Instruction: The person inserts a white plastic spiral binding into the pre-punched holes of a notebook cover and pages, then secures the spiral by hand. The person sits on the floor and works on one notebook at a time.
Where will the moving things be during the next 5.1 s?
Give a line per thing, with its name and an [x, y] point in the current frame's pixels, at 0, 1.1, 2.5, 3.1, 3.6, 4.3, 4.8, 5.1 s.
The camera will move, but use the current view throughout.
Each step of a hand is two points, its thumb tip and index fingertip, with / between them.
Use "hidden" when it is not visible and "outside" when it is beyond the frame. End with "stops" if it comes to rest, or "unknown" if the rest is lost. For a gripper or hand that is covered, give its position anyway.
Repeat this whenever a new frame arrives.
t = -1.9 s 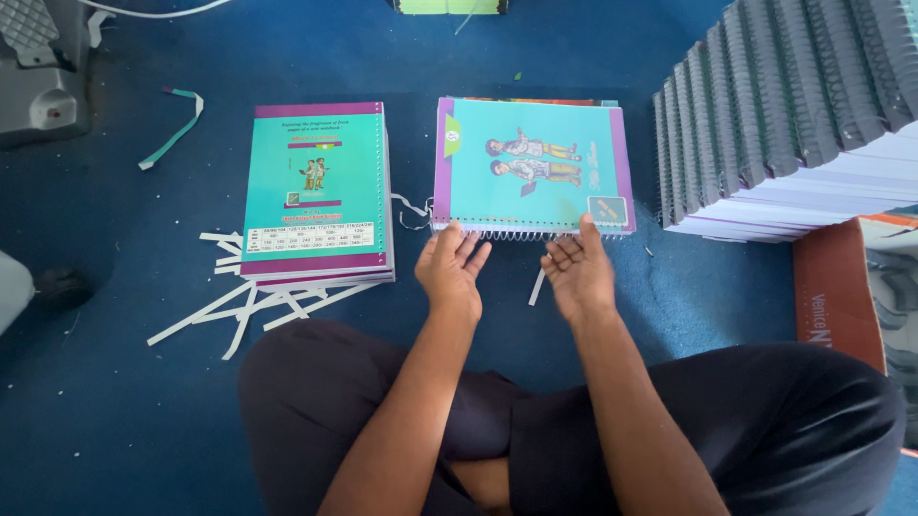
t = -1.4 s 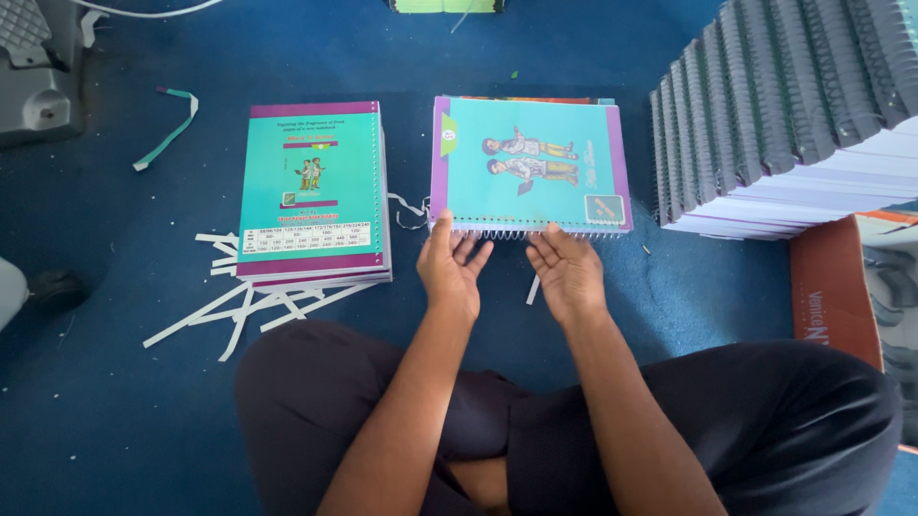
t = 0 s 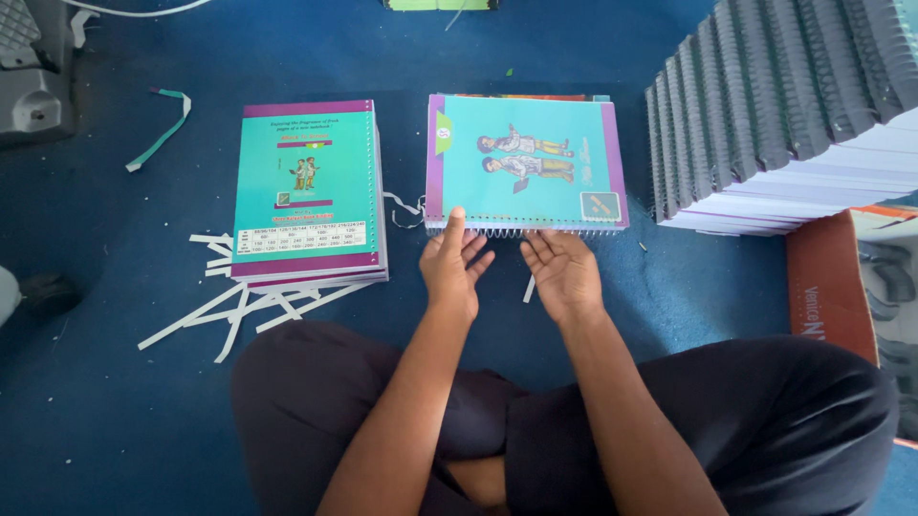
left hand: [458, 214]/[465, 225] [458, 227]/[459, 217] [452, 212]/[455, 227] [454, 226]/[453, 216] [455, 214]/[455, 228] [433, 214]/[448, 221] [444, 212]/[454, 225] [475, 223]/[478, 221]
right hand: [551, 228]/[550, 222] [569, 217]/[561, 228] [624, 228]/[619, 226] [632, 212]/[612, 232] [598, 222]/[586, 220] [574, 219]/[565, 221] [573, 222]/[561, 218] [579, 210]/[566, 228]

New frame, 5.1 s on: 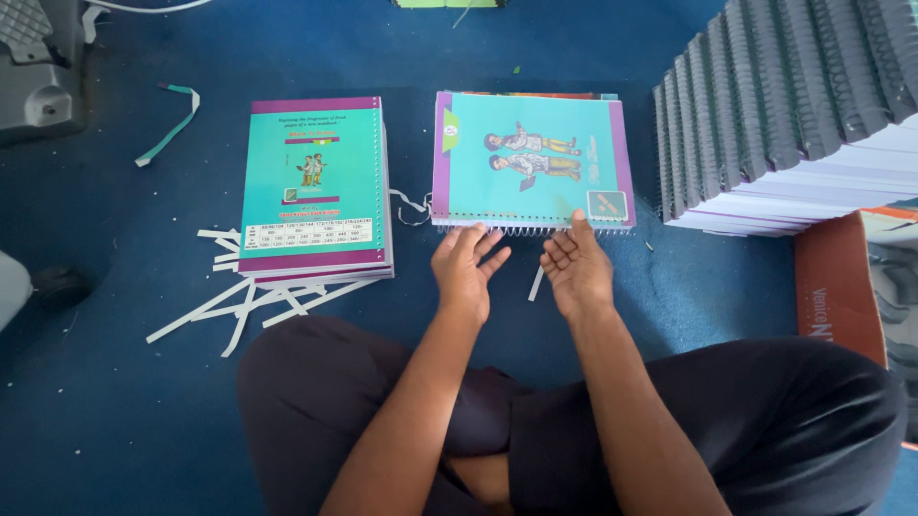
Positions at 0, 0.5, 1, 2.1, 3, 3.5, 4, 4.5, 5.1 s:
teal and purple notebook: [534, 159] [534, 159] [529, 159] [552, 199] [538, 232] [534, 236] [531, 230] [523, 227] [517, 228]
white plastic spiral coil: [532, 229] [530, 228] [530, 228] [553, 184] [546, 191] [541, 199] [536, 196] [530, 193] [525, 190]
left hand: [477, 223]/[479, 221] [466, 218]/[471, 219] [440, 212]/[418, 198] [439, 209]/[414, 185] [451, 210]/[435, 181] [458, 220]/[441, 193] [458, 218]/[435, 189] [470, 219]/[452, 173] [644, 213]/[648, 183]
right hand: [581, 211]/[567, 229] [609, 212]/[585, 225] [622, 225]/[646, 210] [660, 200]/[682, 178] [640, 212]/[659, 184] [610, 227]/[626, 207] [610, 221]/[620, 201] [613, 226]/[621, 204] [619, 228]/[627, 194]

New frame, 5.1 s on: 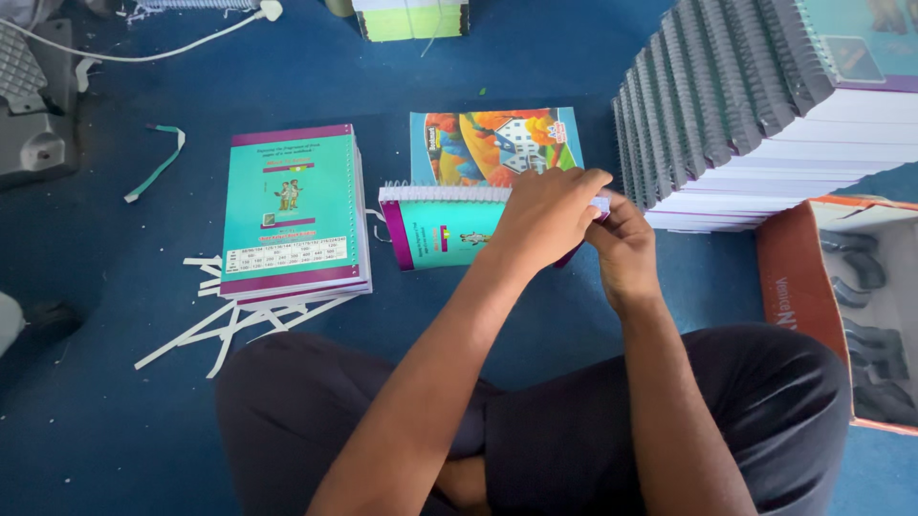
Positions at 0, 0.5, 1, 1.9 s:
right hand: [582, 224]/[587, 193] [610, 211]/[600, 204] stops

